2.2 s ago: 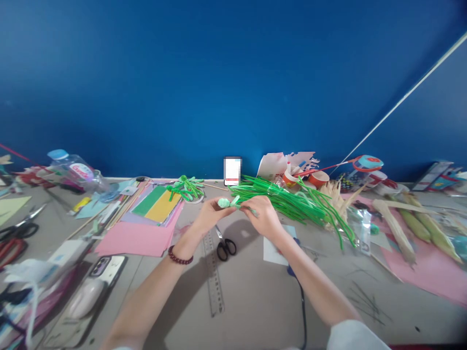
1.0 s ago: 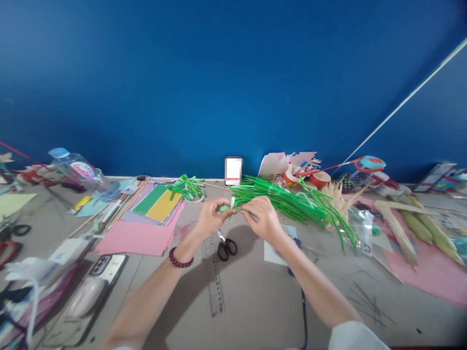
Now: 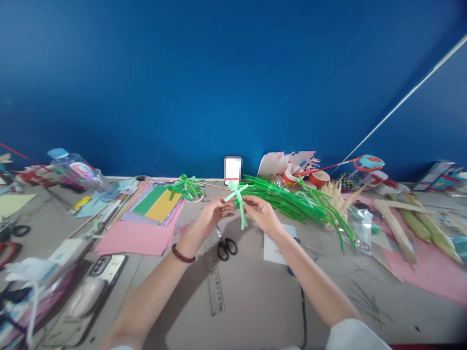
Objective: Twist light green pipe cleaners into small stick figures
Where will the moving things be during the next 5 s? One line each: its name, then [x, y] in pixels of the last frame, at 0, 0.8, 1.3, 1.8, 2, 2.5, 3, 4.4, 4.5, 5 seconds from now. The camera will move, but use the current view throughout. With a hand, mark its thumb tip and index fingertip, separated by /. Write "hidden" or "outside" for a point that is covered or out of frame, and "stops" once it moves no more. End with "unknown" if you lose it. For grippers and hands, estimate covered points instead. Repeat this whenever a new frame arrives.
light green pipe cleaner stick figure: [238, 197] [233, 198] [231, 198] [228, 196] [227, 196] [227, 195] [219, 194] [218, 194] [219, 194] [228, 192]
long light green pipe cleaner: hidden hidden hidden hidden hidden hidden hidden [231, 161] [231, 163] [251, 185]
left hand: [229, 202]/[234, 200] [238, 206]/[237, 211] [237, 206]/[236, 207] [231, 201]/[229, 201] [230, 201]/[228, 201] [230, 201]/[228, 201] [224, 197]/[222, 201] [222, 201]/[222, 200] [222, 201]/[222, 200] [231, 197]/[231, 198]
right hand: [244, 206]/[238, 199] [240, 208]/[238, 214] [243, 208]/[245, 216] [240, 212]/[239, 218] [238, 214]/[238, 218] [240, 215]/[238, 223] [241, 215]/[239, 220] [229, 162]/[225, 162] [232, 165]/[225, 165] [258, 187]/[255, 187]

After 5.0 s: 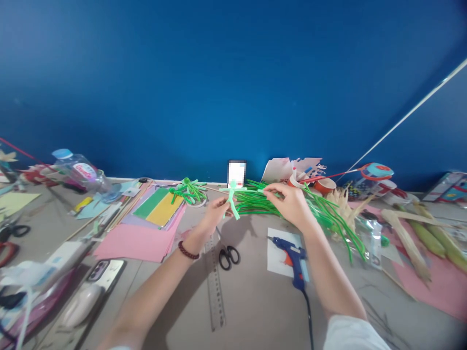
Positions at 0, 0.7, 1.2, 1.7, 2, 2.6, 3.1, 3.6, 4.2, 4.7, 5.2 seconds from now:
light green pipe cleaner stick figure: [231, 197] [236, 202] [240, 202] [242, 203] [233, 207] [234, 208] [234, 206] [237, 208] [244, 205] [245, 204] [247, 202]
long light green pipe cleaner: [255, 192] [247, 213] [249, 214] [271, 226] [284, 234] [283, 227] [259, 210] [285, 224] [261, 208] [295, 236] [292, 236]
left hand: [234, 203]/[235, 204] [235, 209]/[238, 207] [229, 214]/[240, 199] [241, 213]/[242, 209] [240, 212]/[239, 212] [241, 213]/[236, 219] [239, 210]/[239, 209] [245, 216]/[241, 212] [244, 215]/[242, 213] [237, 216]/[242, 211] [235, 214]/[240, 211]
right hand: [264, 194]/[260, 193] [242, 214]/[234, 211] [239, 214]/[242, 220] [247, 213]/[243, 218] [244, 215]/[238, 211] [246, 215]/[241, 219] [250, 212]/[246, 210] [252, 216]/[246, 214] [245, 211]/[244, 212] [242, 209]/[245, 211] [243, 207]/[249, 213]

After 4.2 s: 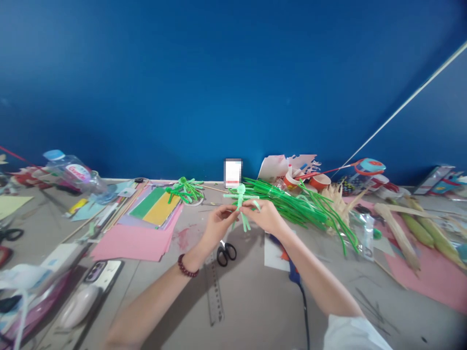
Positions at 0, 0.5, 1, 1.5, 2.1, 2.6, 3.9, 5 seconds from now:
light green pipe cleaner stick figure: [240, 202] [241, 202] [243, 199] [241, 199] [240, 198] [233, 195] [233, 200] [241, 201]
long light green pipe cleaner: [257, 205] [291, 231] [287, 231] hidden hidden [284, 227] [286, 230] hidden

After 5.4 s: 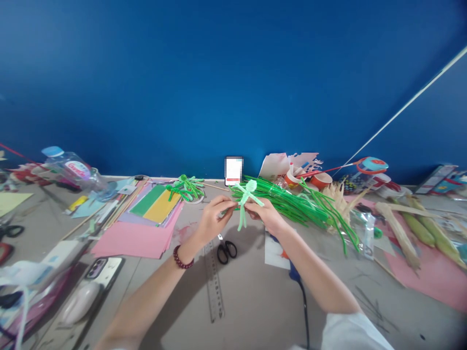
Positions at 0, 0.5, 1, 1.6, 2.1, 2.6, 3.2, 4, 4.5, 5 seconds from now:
long light green pipe cleaner: hidden [291, 230] hidden hidden hidden hidden [284, 224] [285, 219] [288, 229] [286, 227]

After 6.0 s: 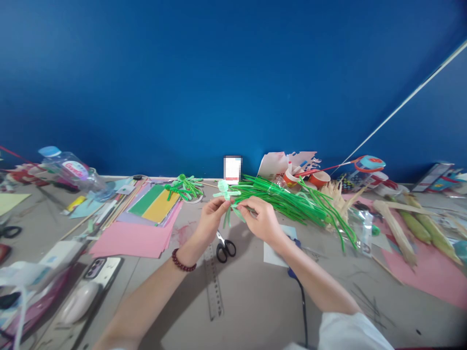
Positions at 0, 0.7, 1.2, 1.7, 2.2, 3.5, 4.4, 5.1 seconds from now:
light green pipe cleaner stick figure: [228, 197] [229, 197] [227, 197] [225, 196] [225, 197] [232, 205] [237, 197] [230, 213]
long light green pipe cleaner: [248, 211] [284, 222] [281, 217] [277, 219] [247, 199] [243, 207] hidden [257, 189]
left hand: [232, 202]/[232, 202] [232, 202]/[233, 199] [235, 204]/[234, 200] [233, 204]/[230, 200] [233, 203]/[229, 200] [241, 215]/[238, 215] [236, 221]/[235, 228] [232, 212]/[234, 214]
right hand: [242, 207]/[237, 209] [241, 208]/[233, 200] [239, 210]/[231, 204] [243, 206]/[233, 204] [240, 204]/[239, 213] [246, 201]/[242, 203] [252, 202]/[238, 200] [240, 213]/[232, 213]

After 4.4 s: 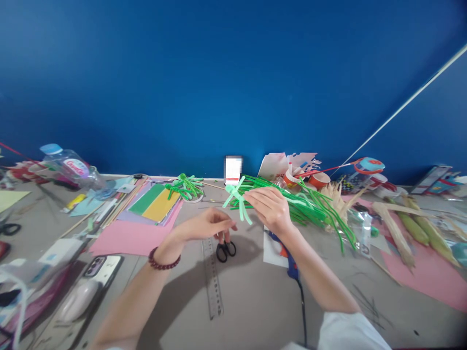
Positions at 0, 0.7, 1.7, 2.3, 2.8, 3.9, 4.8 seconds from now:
light green pipe cleaner stick figure: [238, 196] [231, 213] [230, 204] [230, 208] [234, 214] [230, 203] [235, 211]
long light green pipe cleaner: hidden [258, 189] [245, 199] [280, 214] [285, 221] [245, 199] [243, 207]
left hand: [237, 220]/[236, 227] [233, 212]/[235, 213] [228, 202]/[231, 205] [232, 206]/[233, 210] [233, 210]/[234, 215] [229, 201]/[230, 204] [239, 215]/[240, 213]
right hand: [253, 202]/[240, 200] [241, 213]/[233, 212] [244, 213]/[234, 210] [243, 215]/[232, 215] [239, 210]/[237, 214] [241, 214]/[235, 215] [248, 203]/[243, 206]

